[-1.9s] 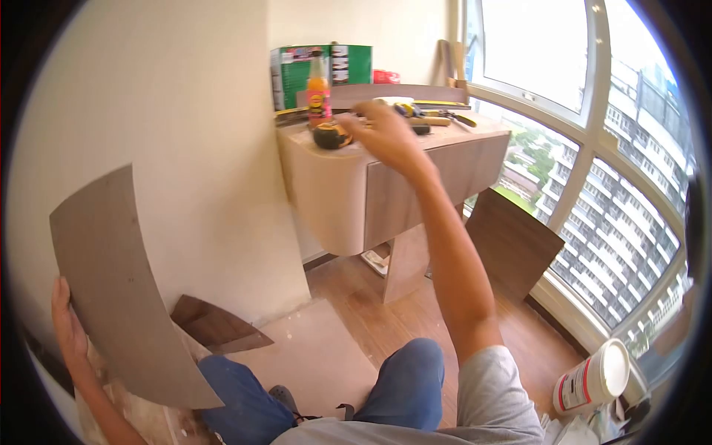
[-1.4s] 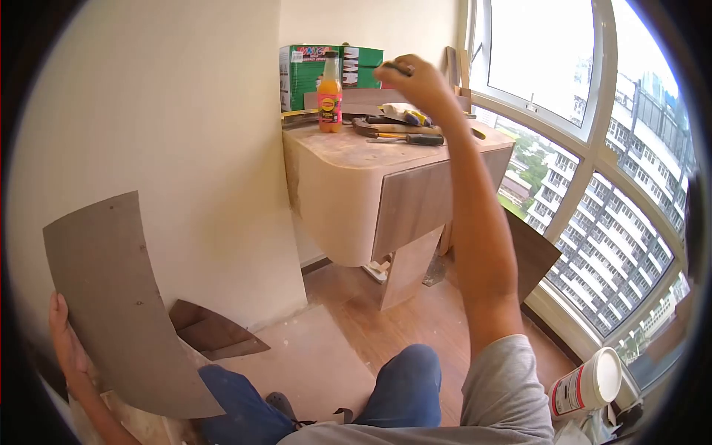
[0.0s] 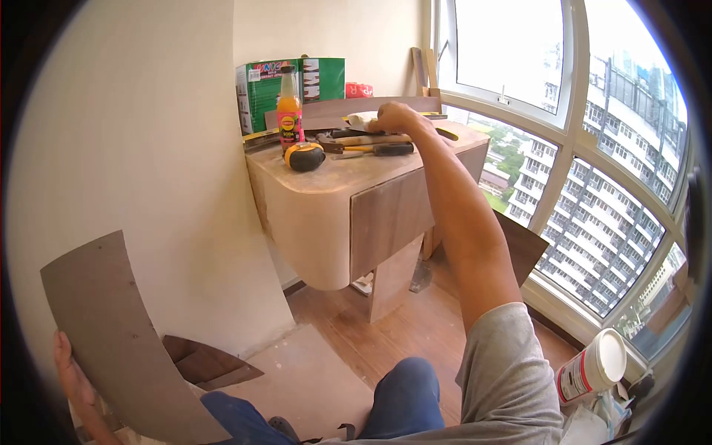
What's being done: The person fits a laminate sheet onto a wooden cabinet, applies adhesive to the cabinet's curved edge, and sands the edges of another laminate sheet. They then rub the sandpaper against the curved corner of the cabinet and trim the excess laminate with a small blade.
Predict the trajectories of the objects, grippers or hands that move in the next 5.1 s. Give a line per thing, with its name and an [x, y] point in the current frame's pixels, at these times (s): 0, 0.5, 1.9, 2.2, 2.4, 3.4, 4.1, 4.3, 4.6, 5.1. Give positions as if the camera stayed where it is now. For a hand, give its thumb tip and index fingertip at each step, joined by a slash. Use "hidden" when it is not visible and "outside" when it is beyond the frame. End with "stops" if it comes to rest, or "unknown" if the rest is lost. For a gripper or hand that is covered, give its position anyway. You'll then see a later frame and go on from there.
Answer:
laminate sheet with grey back and woodgrain face: [113, 339] [111, 328] outside outside outside outside outside stops
dark rectangular scraper blade: [347, 133] [347, 133] hidden [182, 377] [142, 400] [159, 376] [138, 408] [165, 436] [132, 400] [127, 397]
right hand: [369, 128]/[382, 120] [402, 107]/[397, 106] [475, 54]/[482, 54] [174, 411]/[151, 368] [136, 422]/[118, 392] [126, 362]/[128, 376] [131, 410]/[125, 410] [159, 441]/[151, 439] [129, 405]/[125, 403] [124, 403]/[122, 402]

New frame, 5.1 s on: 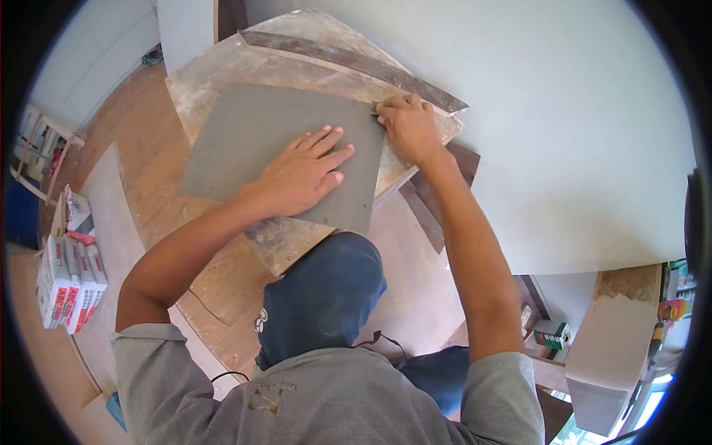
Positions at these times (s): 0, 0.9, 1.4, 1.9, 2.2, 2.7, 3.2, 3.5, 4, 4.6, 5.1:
laminate sheet with grey back and woodgrain face: [284, 149] [285, 153] [287, 134] stops
dark rectangular scraper blade: [377, 109] [371, 142] [371, 150] [363, 182] [380, 118] [378, 101] [379, 103] [362, 170] [372, 142] [368, 174] [374, 143]
right hand: [384, 118]/[380, 112] [386, 161]/[375, 144] [387, 161]/[376, 142] [374, 191]/[362, 179] [389, 134]/[378, 118] [384, 105]/[379, 97] [382, 109]/[379, 106] [370, 179]/[364, 167] [379, 147]/[373, 138] [382, 184]/[372, 171] [382, 150]/[377, 140]

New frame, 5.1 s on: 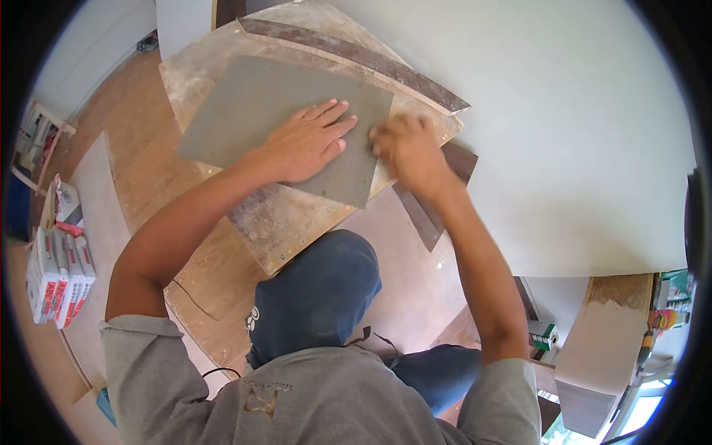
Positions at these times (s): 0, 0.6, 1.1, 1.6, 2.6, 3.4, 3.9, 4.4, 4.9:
dark rectangular scraper blade: [374, 139] [370, 145] [383, 90] [375, 109] [333, 164] [334, 125] [321, 110] [346, 135] [364, 125]
left hand: [340, 138]/[351, 113] [341, 138]/[350, 114] [339, 141]/[350, 115] [338, 138]/[347, 112] [309, 116]/[323, 101] [308, 106]/[319, 102] [303, 99]/[315, 95] [309, 101]/[317, 99] [314, 104]/[323, 104]
right hand: [382, 147]/[377, 136] [381, 152]/[373, 142] [385, 99]/[382, 95] [384, 116]/[379, 110] [359, 178]/[343, 167] [349, 136]/[343, 130] [332, 116]/[329, 110] [362, 145]/[354, 133] [374, 135]/[367, 130]

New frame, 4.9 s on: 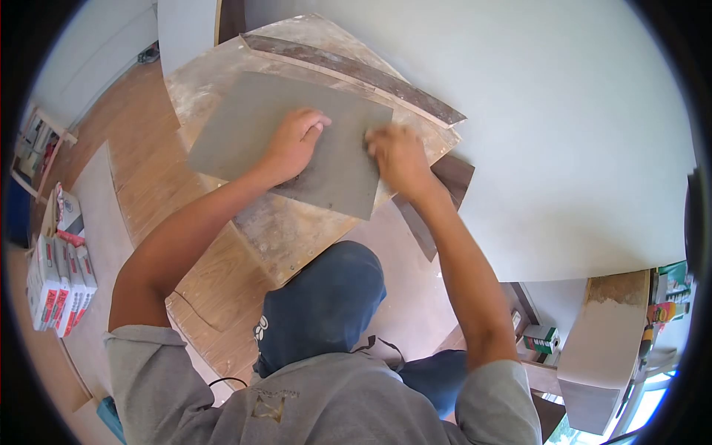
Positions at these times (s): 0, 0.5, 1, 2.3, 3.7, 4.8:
laminate sheet with grey back and woodgrain face: [296, 142] [293, 145] [300, 139] [76, 106] [269, 137] [574, 346]
dark rectangular scraper blade: [369, 141] [482, 235] [480, 208] [478, 134] [399, 137] [399, 137]
left hand: [320, 121]/[328, 120] [369, 244]/[356, 179] [369, 221]/[363, 177] unknown
right hand: [376, 150]/[369, 145] [493, 240]/[488, 227] [495, 212]/[488, 197] [485, 141]/[486, 122] [444, 249]/[445, 252] [570, 390]/[557, 394]

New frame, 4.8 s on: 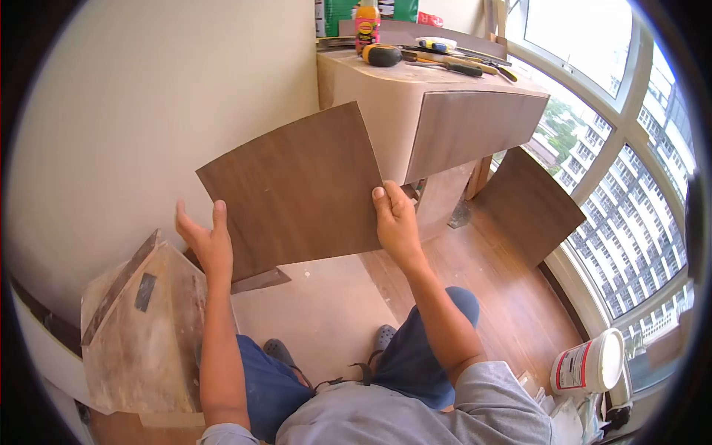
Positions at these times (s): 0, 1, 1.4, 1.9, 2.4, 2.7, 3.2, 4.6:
laminate sheet with grey back and woodgrain face: [298, 191] [286, 179] [231, 258] [237, 248] [226, 259] [225, 254] stops
left hand: [217, 200]/[177, 195] [232, 182]/[210, 184] [212, 210]/[236, 207] [199, 214]/[220, 193] [195, 203]/[212, 176] [200, 199]/[215, 174] stops
right hand: [377, 184]/[383, 200] [342, 174]/[340, 173] [280, 274]/[254, 269] [298, 279]/[287, 273] [338, 252]/[336, 244] [365, 212]/[365, 203] [412, 128]/[412, 109] [404, 158]/[403, 143]

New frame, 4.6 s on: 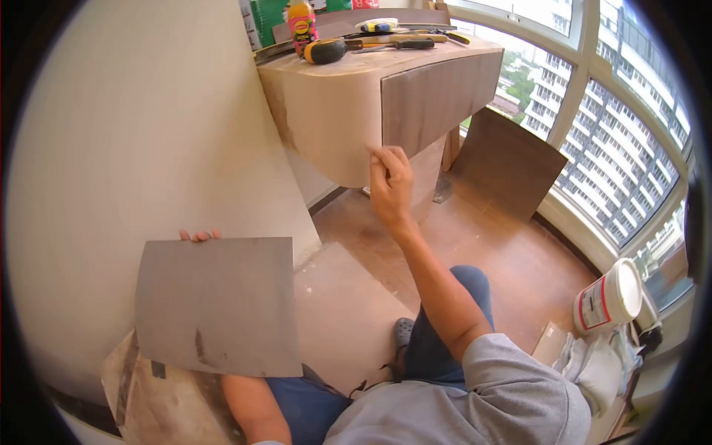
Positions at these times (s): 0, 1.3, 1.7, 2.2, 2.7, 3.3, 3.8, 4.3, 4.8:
black-handled chisel: [403, 46] [403, 46] [403, 46] [403, 46] [403, 46] [386, 46] [409, 131] [383, 151] [388, 127]
left hand: [177, 258]/[188, 224] [197, 253]/[204, 223] [200, 256]/[211, 223] [188, 258]/[200, 226] [179, 259]/[191, 226] [171, 259]/[177, 230] [175, 261]/[184, 228] [178, 259]/[184, 230] [178, 255]/[187, 227]
right hand: [375, 153]/[370, 137] [377, 173]/[374, 153] [376, 174]/[377, 151] [374, 170]/[373, 147] [376, 165]/[371, 163] [379, 40]/[380, 42] [409, 125]/[399, 121] [382, 140]/[386, 148] [387, 121]/[391, 130]

